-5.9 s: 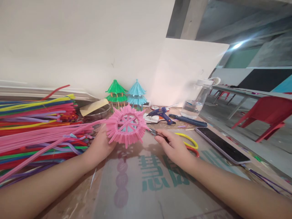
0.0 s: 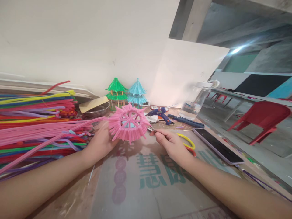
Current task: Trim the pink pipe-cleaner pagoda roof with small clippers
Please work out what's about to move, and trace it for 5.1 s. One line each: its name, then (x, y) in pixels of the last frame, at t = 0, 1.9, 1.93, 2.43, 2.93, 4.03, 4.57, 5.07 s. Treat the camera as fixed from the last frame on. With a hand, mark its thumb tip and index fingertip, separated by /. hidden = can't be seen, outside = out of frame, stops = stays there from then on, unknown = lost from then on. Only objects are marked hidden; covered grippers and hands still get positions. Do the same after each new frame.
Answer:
small metal clippers: (152, 130) (149, 143) (148, 143) (150, 141) (150, 133) (151, 135) (150, 133) (150, 132)
left hand: (123, 132)/(125, 130) (126, 131)/(129, 123) (126, 131)/(129, 122) (123, 129)/(127, 123) (119, 132)/(123, 130) (122, 132)/(127, 130) (120, 133)/(126, 133) (120, 131)/(122, 133)
right hand: (153, 132)/(149, 138) (147, 146)/(147, 148) (147, 146)/(148, 148) (148, 143)/(147, 145) (151, 137)/(146, 139) stops

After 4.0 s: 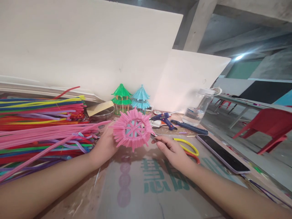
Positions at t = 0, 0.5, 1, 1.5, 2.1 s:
left hand: (127, 135)/(132, 134) (126, 136)/(131, 136) (125, 135)/(127, 137) (124, 136)/(125, 138) (125, 135)/(129, 137)

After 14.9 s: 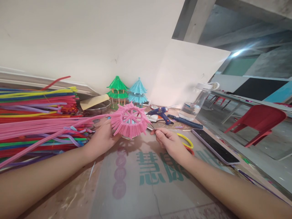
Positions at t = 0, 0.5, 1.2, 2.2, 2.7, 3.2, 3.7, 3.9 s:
left hand: (124, 129)/(128, 126) (124, 129)/(128, 126) (124, 128)/(127, 125) (125, 130)/(126, 128) (126, 130)/(123, 132) (126, 130)/(123, 131) (126, 133)/(119, 131) (126, 133)/(117, 132)
right hand: (153, 130)/(150, 136) (153, 130)/(149, 136) (151, 135)/(146, 141) (151, 135)/(149, 142) (150, 136)/(147, 142) (149, 135)/(147, 142) (152, 133)/(148, 138) (156, 129)/(150, 134)

